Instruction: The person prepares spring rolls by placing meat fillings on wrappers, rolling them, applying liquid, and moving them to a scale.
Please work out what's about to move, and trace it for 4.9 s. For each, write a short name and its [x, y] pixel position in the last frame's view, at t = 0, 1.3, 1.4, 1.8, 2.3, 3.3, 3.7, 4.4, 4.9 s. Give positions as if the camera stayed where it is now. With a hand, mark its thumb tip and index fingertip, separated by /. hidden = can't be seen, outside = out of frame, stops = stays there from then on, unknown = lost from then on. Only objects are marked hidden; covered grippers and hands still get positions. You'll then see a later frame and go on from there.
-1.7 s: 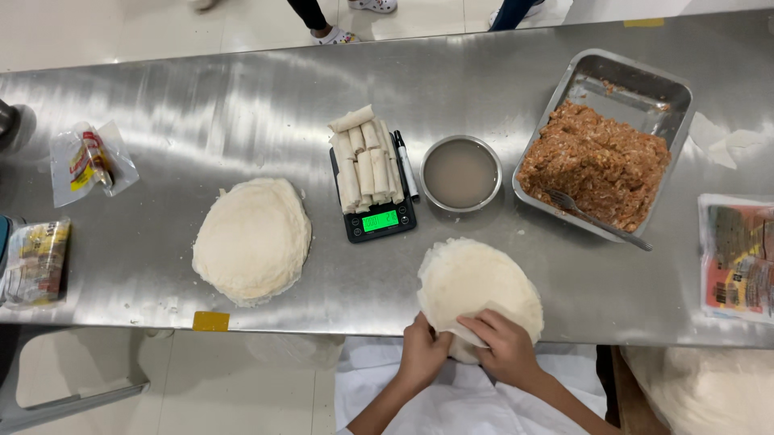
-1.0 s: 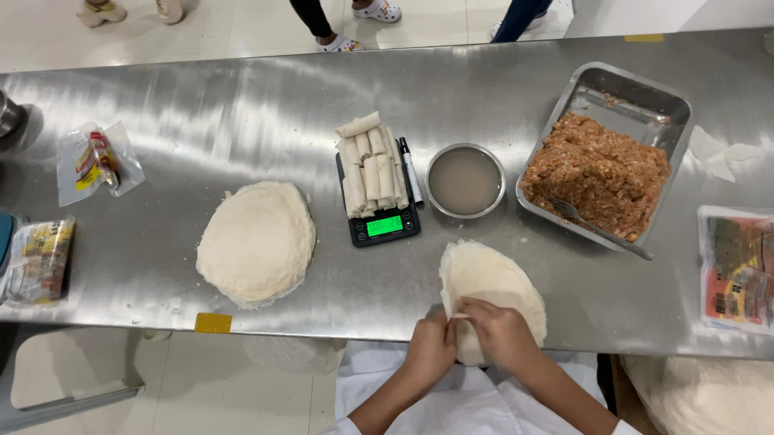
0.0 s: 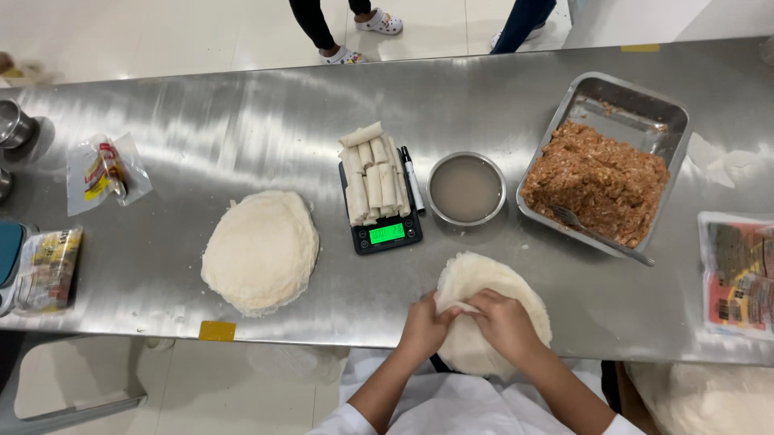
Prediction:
metal fork: [600, 236] [600, 236] [600, 236] [600, 236] [600, 236] [584, 223] [588, 234] stops
small stack of round wrappers: [493, 314] [282, 273] [282, 282] stops
spring roll wrapper: hidden [573, 357] [523, 330] [469, 288] [470, 294] [468, 280] [476, 284] [476, 302] [476, 286]
left hand: [460, 306]/[452, 295] [272, 279]/[217, 265] [349, 281]/[323, 260] [446, 333]/[468, 303] [512, 295]/[506, 262] [521, 308]/[505, 265] [509, 322]/[505, 320] [443, 283]/[435, 271] [505, 296]/[498, 270]
right hand: [468, 313]/[466, 313] [550, 323]/[545, 323] [529, 316]/[522, 325] [541, 311]/[552, 292] [562, 279]/[559, 281] [623, 242]/[589, 223] [519, 251]/[515, 245] [521, 312]/[523, 296] [621, 254]/[639, 238]

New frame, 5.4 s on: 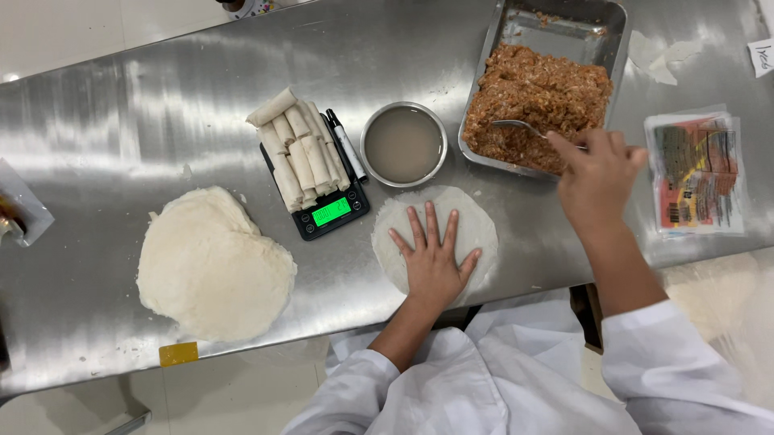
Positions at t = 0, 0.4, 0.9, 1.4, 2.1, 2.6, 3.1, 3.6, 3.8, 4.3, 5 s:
metal fork: [547, 137] [542, 166] [477, 263] [544, 160] [547, 167] stops
spring roll wrapper: [434, 242] [434, 242] [434, 242] [434, 229] [432, 226] [430, 226] [447, 222] [434, 225] [433, 224] [432, 215] [432, 231]
left hand: [481, 251]/[455, 210] [477, 301]/[456, 255] [442, 293]/[438, 289] [439, 247]/[435, 248] [443, 266]/[435, 264] [395, 273]/[400, 257] [425, 256]/[439, 248] [424, 268]/[435, 271] [423, 258]/[435, 247] [430, 248]/[435, 239] [434, 249]/[439, 241]
right hand: [583, 151]/[546, 136] [540, 165]/[539, 161] [490, 264]/[480, 256] [557, 173]/[533, 155] [453, 270]/[442, 260] [441, 256]/[424, 252] [476, 256]/[474, 238] [451, 255]/[441, 249] [450, 256]/[438, 251] [450, 243]/[438, 238] [444, 237]/[444, 239]

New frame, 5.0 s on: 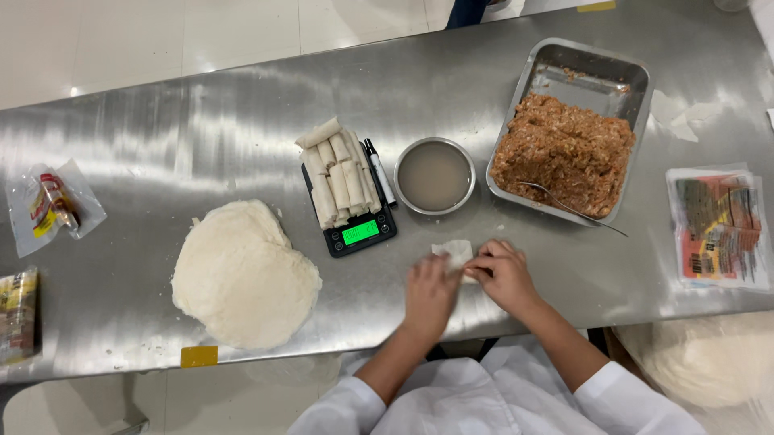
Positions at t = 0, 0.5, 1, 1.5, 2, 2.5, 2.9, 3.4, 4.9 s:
left hand: [457, 278]/[462, 271] [454, 282]/[459, 274] [455, 277]/[459, 267] [458, 279]/[461, 272] [456, 279]/[461, 271] [458, 276]/[461, 266] [458, 276]/[463, 267] [455, 278]/[461, 267] [441, 262]/[444, 252]
right hand: [467, 268]/[467, 270] [473, 230]/[447, 211] [499, 225]/[462, 203] [468, 255]/[437, 249] [482, 247]/[449, 239] [474, 225]/[445, 203] [484, 253]/[453, 242] [461, 261]/[433, 255] [462, 257]/[455, 246]

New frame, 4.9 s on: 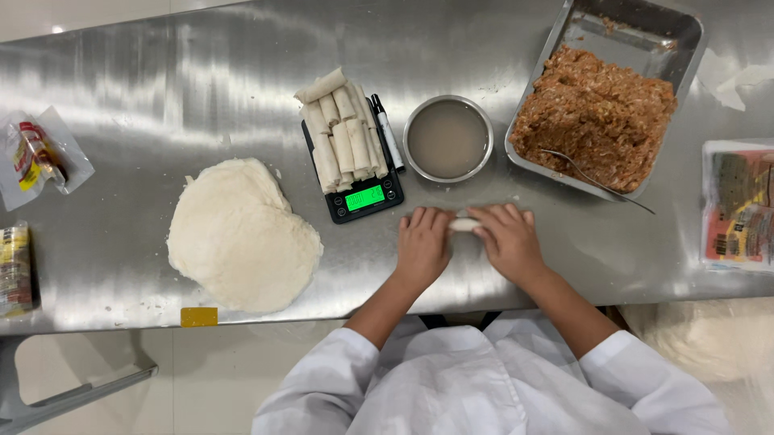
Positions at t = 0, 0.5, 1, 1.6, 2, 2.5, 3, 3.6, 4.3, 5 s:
small stack of round wrappers: [260, 260] [260, 260] [260, 260] [260, 260] [260, 258] [379, 265] [473, 254] [482, 247] [484, 250] [480, 253]
spring roll wrapper: [464, 225] [468, 208] [407, 201] [308, 102] [322, 101] stops
left hand: [450, 231]/[454, 221] [450, 214]/[456, 204] [428, 254]/[410, 224] [436, 271]/[438, 251] [312, 250]/[304, 249] [421, 299]/[410, 278] [444, 299]/[452, 311] [452, 286]/[450, 290] [442, 275]/[441, 272] [395, 247]/[432, 240]
right hand: [474, 227]/[466, 215] [478, 216]/[472, 201] [413, 209]/[401, 163] [333, 102]/[308, 94] [420, 237]/[409, 225] [463, 285]/[437, 263] [481, 294]/[475, 274] [459, 293]/[455, 288] [459, 290]/[458, 285] [547, 283]/[519, 275]

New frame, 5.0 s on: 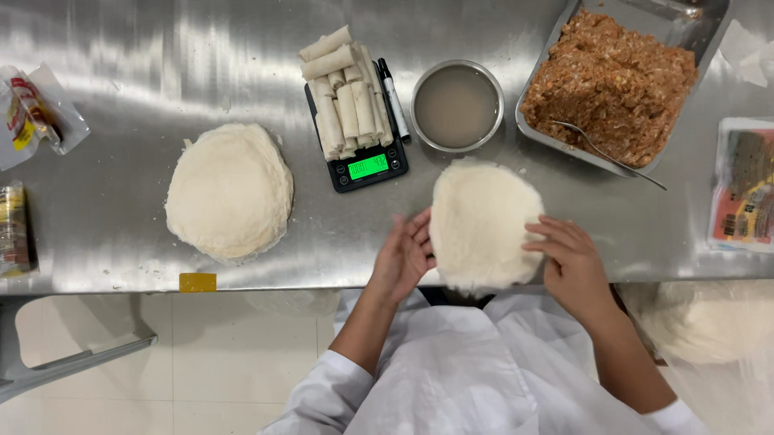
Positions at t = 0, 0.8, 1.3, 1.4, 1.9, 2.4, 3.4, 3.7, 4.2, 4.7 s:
small stack of round wrappers: [485, 226] [498, 220] [497, 223] [497, 224] [497, 228] [505, 240] [347, 229] [271, 213] stops
thin stack of round wrappers: hidden hidden hidden hidden hidden hidden [571, 218] [596, 229] [499, 204] [494, 213]
left hand: [398, 217]/[436, 212] [459, 233]/[461, 234] [460, 247]/[453, 235] [459, 242]/[457, 235] [450, 252]/[444, 230] [462, 234]/[466, 220] [286, 239]/[286, 225] [337, 225]/[343, 212] [437, 239]/[440, 224] [447, 238]/[443, 232]
right hand: [553, 257]/[524, 248] [472, 236]/[471, 235] [473, 236]/[471, 241] [461, 243]/[467, 235] [482, 233]/[480, 235] [469, 242]/[468, 228] [634, 193]/[628, 205] [553, 214]/[557, 203] [454, 252]/[454, 236] [478, 231]/[469, 219]

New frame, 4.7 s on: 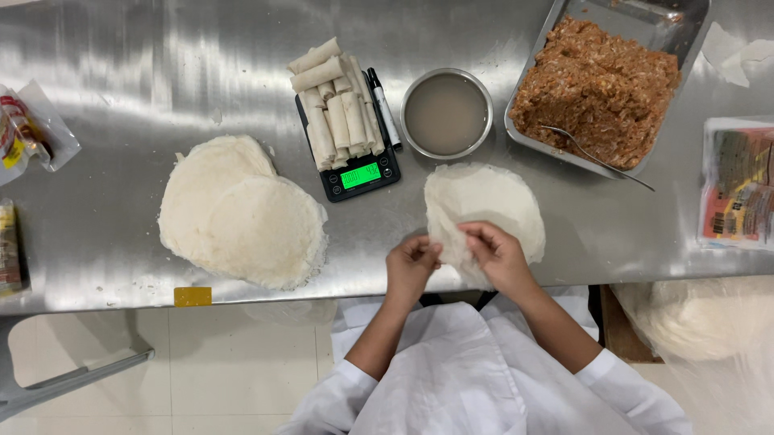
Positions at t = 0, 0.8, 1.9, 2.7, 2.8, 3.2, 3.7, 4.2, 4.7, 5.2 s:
metal fork: [597, 158] [597, 158] [597, 158] [590, 160] [589, 156] [591, 135] [560, 211] [504, 259] [602, 159] [602, 159]
thin stack of round wrappers: [485, 220] [499, 243] [354, 249] [318, 244] stops
left hand: [440, 246]/[436, 239] [443, 265]/[453, 248] [287, 242]/[288, 250] [497, 235]/[475, 196] [510, 248]/[491, 199] [512, 255]/[493, 204] [474, 285]/[467, 270] [465, 267]/[458, 264] [463, 241]/[462, 226] [451, 263]/[451, 253]
right hand: [470, 239]/[461, 226] [466, 251]/[458, 244] [521, 208]/[514, 217] [604, 180]/[611, 166] [615, 170]/[605, 162] [637, 152]/[598, 136] [579, 214]/[579, 212] [514, 255]/[517, 256] [523, 192]/[505, 191] [476, 258]/[478, 252]

